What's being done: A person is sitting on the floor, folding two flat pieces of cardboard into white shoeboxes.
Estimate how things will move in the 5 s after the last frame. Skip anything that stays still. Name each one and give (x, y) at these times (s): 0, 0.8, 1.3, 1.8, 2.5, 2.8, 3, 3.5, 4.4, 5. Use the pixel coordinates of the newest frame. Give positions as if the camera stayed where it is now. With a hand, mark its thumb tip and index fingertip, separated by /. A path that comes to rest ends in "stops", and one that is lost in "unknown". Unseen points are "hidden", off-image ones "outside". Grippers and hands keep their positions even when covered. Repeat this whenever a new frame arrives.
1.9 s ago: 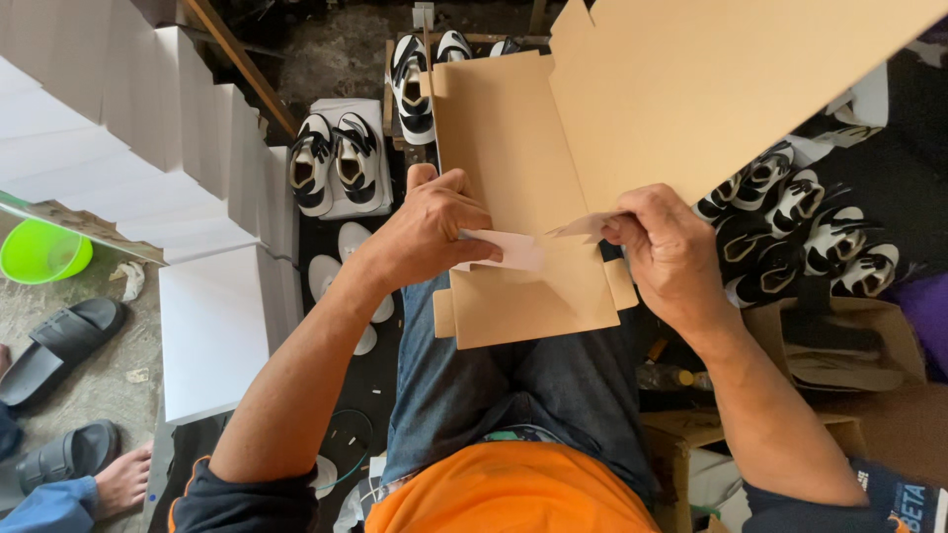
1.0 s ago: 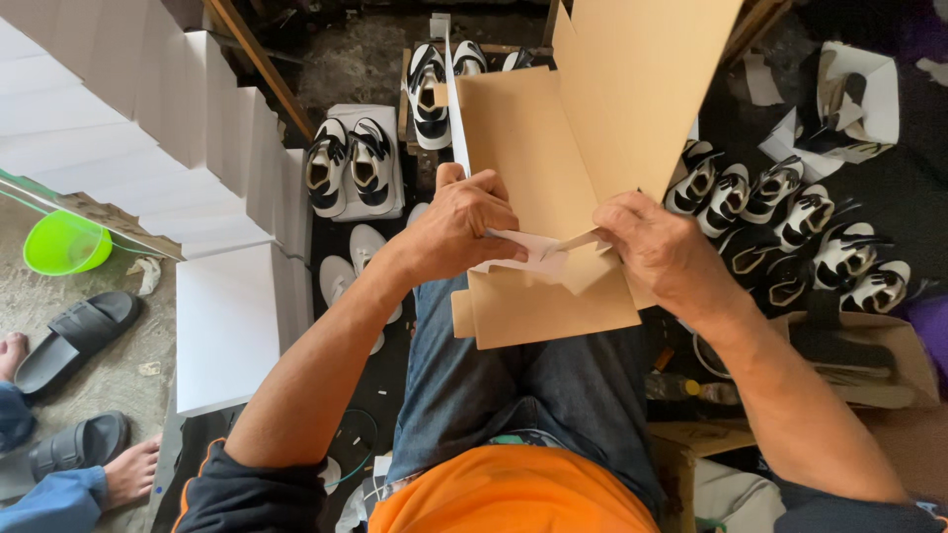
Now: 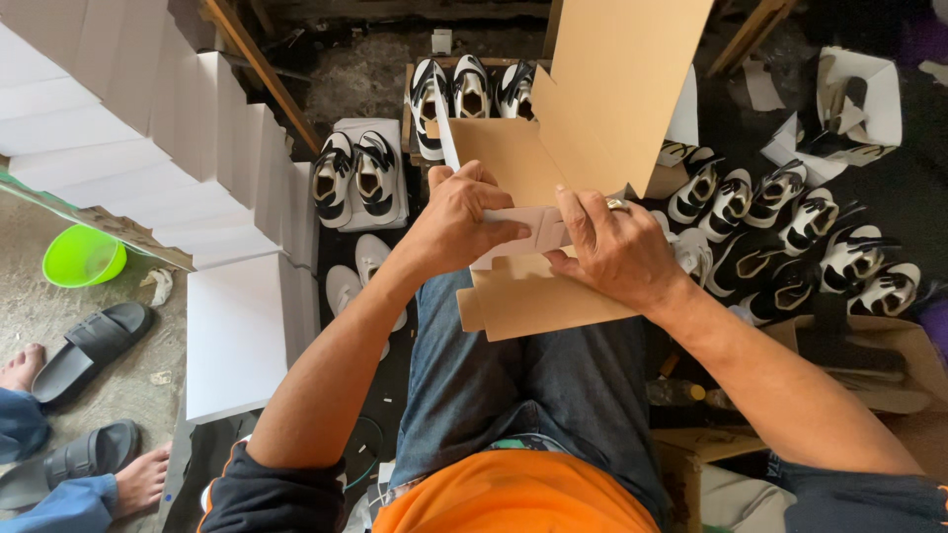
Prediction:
white and brown cardboard shoebox: (560, 170) (553, 166) (558, 162) (561, 152) (578, 143) (573, 139) (572, 136) (568, 144) (577, 145) (578, 144)
left hand: (526, 230)/(508, 232) (485, 246)/(492, 210) (484, 245)/(487, 215) (531, 228)/(536, 208) (532, 230)/(532, 226) (551, 235)/(534, 229) (534, 239)/(527, 238) (570, 232)/(565, 234) (562, 207)/(560, 215) (567, 214)/(560, 229)
right hand: (551, 243)/(562, 188) (550, 241)/(564, 186) (548, 238)/(562, 189) (541, 282)/(554, 192) (570, 316)/(548, 217) (566, 244)/(570, 222) (570, 235)/(577, 234) (616, 241)/(669, 213) (628, 246)/(634, 222) (627, 244)/(635, 229)

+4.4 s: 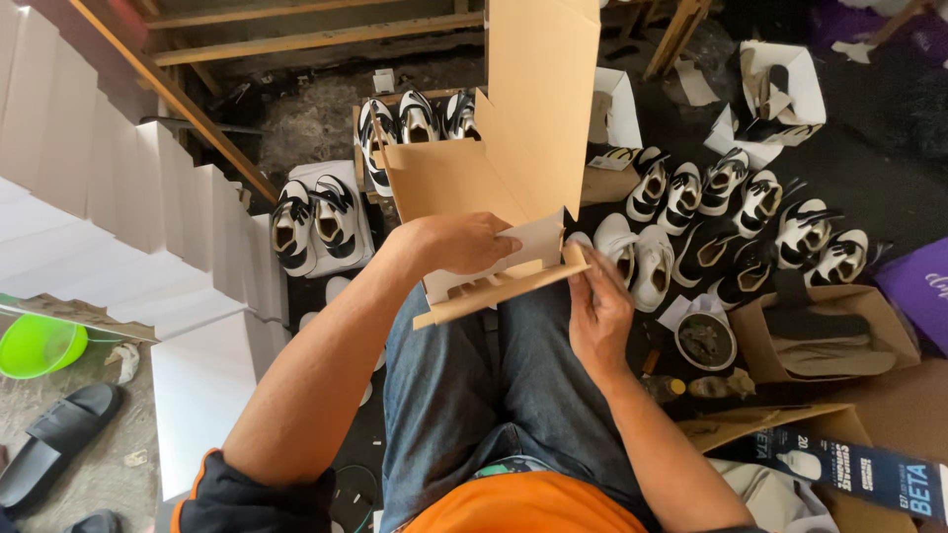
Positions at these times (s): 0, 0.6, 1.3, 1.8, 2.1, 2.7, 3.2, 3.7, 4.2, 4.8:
white and brown cardboard shoebox: (511, 175) (512, 174) (510, 172) (528, 180) (529, 182) (519, 190) (522, 195) (517, 186) (517, 188) (521, 180)
left hand: (508, 234)/(510, 240) (512, 241)/(511, 254) (512, 250)/(504, 265) (509, 273)/(508, 278) (514, 281)/(512, 281) (538, 263)/(545, 251) (535, 262)/(561, 236) (547, 270)/(561, 257) (547, 267)/(563, 254) (554, 252)/(569, 247)
right hand: (572, 265)/(574, 242) (572, 262)/(577, 247) (562, 255)/(569, 232) (556, 288)/(577, 241) (558, 295)/(569, 223) (579, 290)/(587, 262) (578, 294)/(589, 271) (570, 270)/(582, 254) (558, 264)/(573, 240) (557, 260)/(566, 240)

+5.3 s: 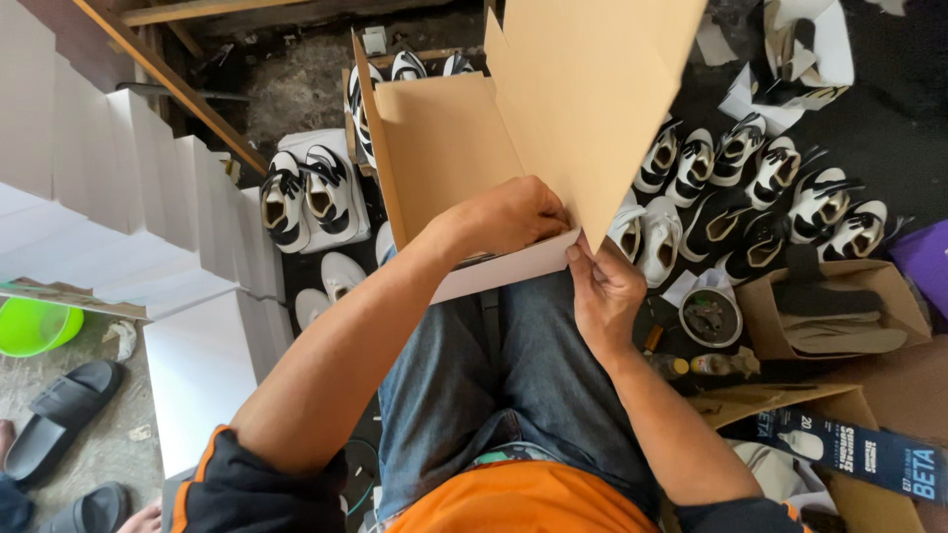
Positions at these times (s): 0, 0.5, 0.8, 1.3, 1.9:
white and brown cardboard shoebox: (518, 148) (507, 170) (485, 158) (487, 173) (478, 170)
left hand: (566, 226)/(568, 232) (499, 222)/(469, 229) (497, 239)/(505, 202) (493, 256)/(482, 228) (492, 252)/(474, 231)
right hand: (571, 248)/(572, 233) (542, 235)/(579, 200) (473, 265)/(498, 198) (489, 282)/(501, 223) (503, 247)/(528, 262)

